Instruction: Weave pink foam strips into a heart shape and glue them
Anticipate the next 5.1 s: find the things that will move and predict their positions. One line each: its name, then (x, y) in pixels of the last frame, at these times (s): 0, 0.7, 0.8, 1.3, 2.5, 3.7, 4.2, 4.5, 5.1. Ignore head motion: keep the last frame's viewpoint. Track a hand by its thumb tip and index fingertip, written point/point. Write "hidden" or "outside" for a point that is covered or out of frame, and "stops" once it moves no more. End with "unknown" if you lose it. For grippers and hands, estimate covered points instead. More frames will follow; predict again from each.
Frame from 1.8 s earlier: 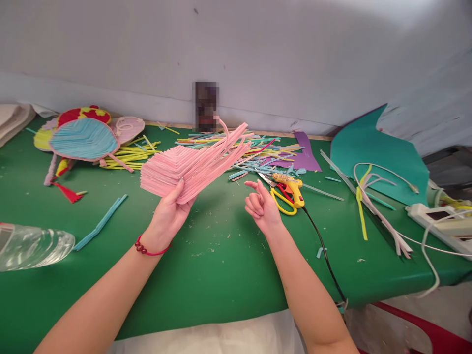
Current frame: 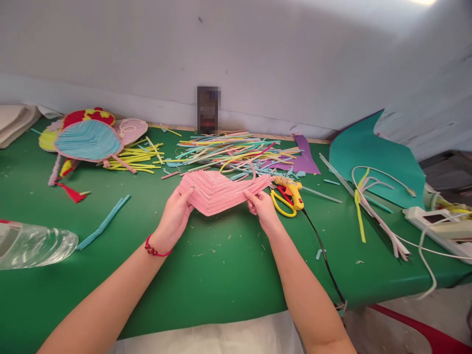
left hand: (196, 187)/(197, 180) (200, 199)/(197, 184) (210, 205)/(208, 188) (216, 207)/(217, 189) (213, 203)/(214, 190) (211, 202)/(214, 188) (206, 197)/(211, 185) (209, 164)/(210, 150) (212, 155)/(208, 149)
right hand: (243, 190)/(251, 198) (240, 193)/(246, 205) (243, 191)/(248, 206) (236, 175)/(232, 172) (224, 151)/(222, 150) (235, 120)/(238, 126) (234, 129)/(235, 137) (232, 143)/(231, 143) (260, 126)/(261, 127)

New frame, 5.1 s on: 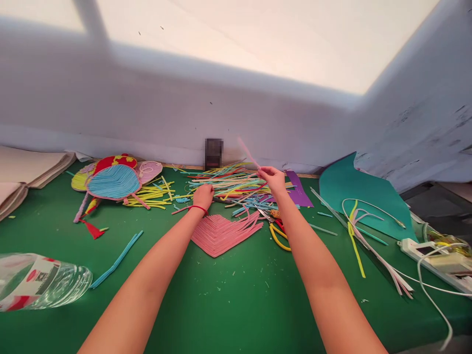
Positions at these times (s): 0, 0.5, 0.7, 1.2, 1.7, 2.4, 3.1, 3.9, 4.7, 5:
single long pink strip: (254, 162) (244, 163) (246, 164) (239, 165) (247, 177) (232, 230) (229, 267) (238, 244) (265, 214) (262, 228)
blue woven fan with pink handle: (114, 182) (114, 182) (114, 182) (114, 182) (114, 182) (114, 182) (114, 182) hidden (212, 222) (216, 236)
left hand: (217, 191)/(214, 186) (241, 192)/(238, 188) (242, 193)/(240, 188) (241, 183)/(242, 177) (202, 187)/(208, 185) (203, 235)/(201, 230) (198, 245)/(199, 231) unknown
right hand: (257, 170)/(258, 170) (250, 176)/(251, 174) (254, 173)/(255, 172) (250, 174)/(251, 173) (262, 180)/(262, 178) (242, 236)/(239, 238) (228, 261)/(229, 268) (240, 246)/(238, 250) (268, 221)/(267, 221) (251, 227)/(248, 223)

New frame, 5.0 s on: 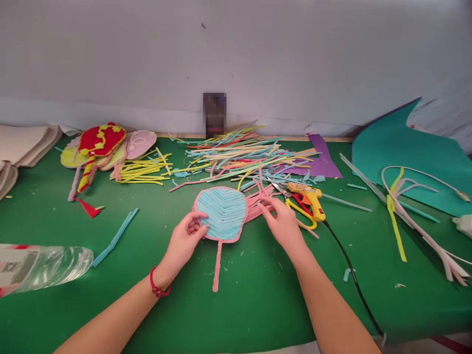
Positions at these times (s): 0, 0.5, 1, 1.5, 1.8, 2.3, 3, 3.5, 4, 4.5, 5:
blue woven fan with pink handle: (221, 213) (220, 217) (221, 225) (217, 222) (220, 219) (220, 216) (218, 216) (219, 217) stops
left hand: (210, 226)/(208, 218) (191, 212)/(191, 200) (194, 216)/(194, 206) (197, 221)/(198, 210) (200, 223)/(198, 208) (201, 225)/(200, 205) (203, 230)/(203, 210) (217, 241)/(219, 217) (213, 244)/(220, 220) (210, 243)/(220, 219) (209, 239)/(220, 214)
right hand: (261, 205)/(258, 200) (244, 214)/(243, 207) (240, 212)/(244, 207) (238, 212)/(240, 207) (242, 214)/(241, 207) (242, 211)/(243, 207) (239, 212)/(241, 207) (240, 211)/(239, 205) (242, 213)/(237, 200) stops

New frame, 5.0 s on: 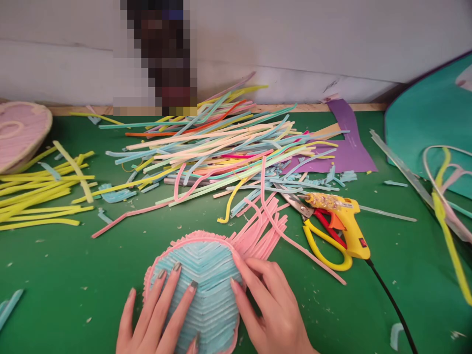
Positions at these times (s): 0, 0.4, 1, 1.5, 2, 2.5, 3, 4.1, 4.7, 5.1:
single long pink strip: (285, 237) (285, 237) (285, 237) (285, 237) (285, 237) (285, 237) (287, 236) (280, 220) (277, 224) (226, 314)
blue woven fan with pink handle: (195, 292) (195, 293) (200, 294) (198, 296) (199, 295) (195, 301) (193, 310) stops
left hand: (181, 322)/(194, 289) (183, 324)/(195, 289) (187, 328)/(201, 288) (197, 324)/(200, 280) (199, 323)/(199, 279) (173, 333)/(185, 288) (76, 340)/(116, 279) (66, 332)/(98, 294) (105, 320)/(123, 306) (107, 325)/(126, 307)
right hand: (239, 283)/(232, 255) (237, 276)/(233, 248) (208, 303)/(207, 259) (209, 304)/(204, 261) (204, 307)/(197, 264) (218, 302)/(207, 263) (303, 254)/(279, 233) (290, 235)/(284, 224) (283, 263)/(279, 251) outside

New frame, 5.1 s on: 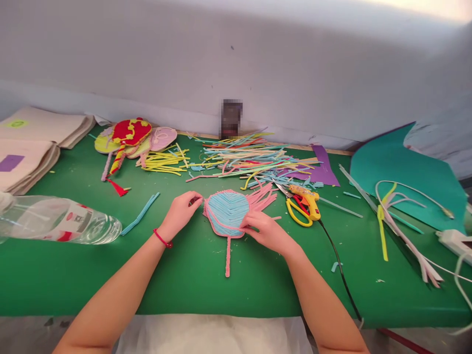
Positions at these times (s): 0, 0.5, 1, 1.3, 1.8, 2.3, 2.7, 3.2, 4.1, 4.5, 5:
single long pink strip: (240, 229) (244, 224) (328, 190) (253, 211) (245, 235) (245, 237) (245, 236) (260, 226) (244, 244) stops
blue woven fan with pink handle: (228, 212) (228, 212) (228, 212) (228, 212) (228, 212) (228, 214) (230, 212) (220, 191) (175, 188) stops
left hand: (202, 199)/(203, 202) (217, 216)/(221, 212) (209, 207)/(215, 201) (198, 194)/(204, 194) (197, 194)/(202, 199) (208, 200)/(210, 201) (217, 203)/(211, 201) (204, 179)/(197, 180) (196, 198)/(199, 189) (234, 254)/(235, 225) (235, 260)/(230, 226)
right hand: (242, 228)/(242, 232) (248, 222)/(245, 224) (300, 202)/(313, 195) (260, 216)/(257, 216) (244, 231)/(247, 239) (247, 234)/(249, 240) (245, 235)/(247, 238) (260, 233)/(263, 232) (248, 242)/(250, 246) stops

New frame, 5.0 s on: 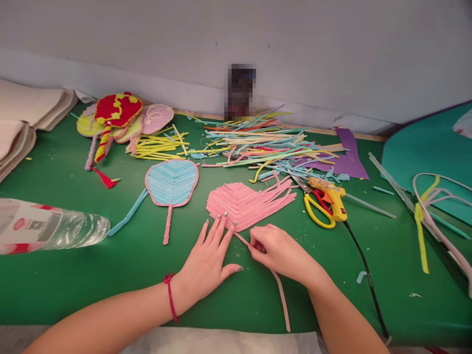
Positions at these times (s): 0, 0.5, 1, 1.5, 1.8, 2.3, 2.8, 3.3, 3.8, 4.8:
single long pink strip: (249, 245) (249, 245) (248, 244) (249, 241) (245, 238) (238, 233) (237, 230) (248, 229) (249, 225) (256, 222)
left hand: (242, 267)/(236, 226) (240, 260)/(234, 222) stops
right hand: (255, 246)/(259, 253) (255, 245)/(259, 252) (253, 244)/(257, 250) (255, 241)/(257, 247) (250, 239)/(248, 242) (244, 236)/(239, 235) (239, 232)/(236, 232) (263, 227)/(256, 227) (265, 221)/(257, 223) (279, 215)/(266, 219)

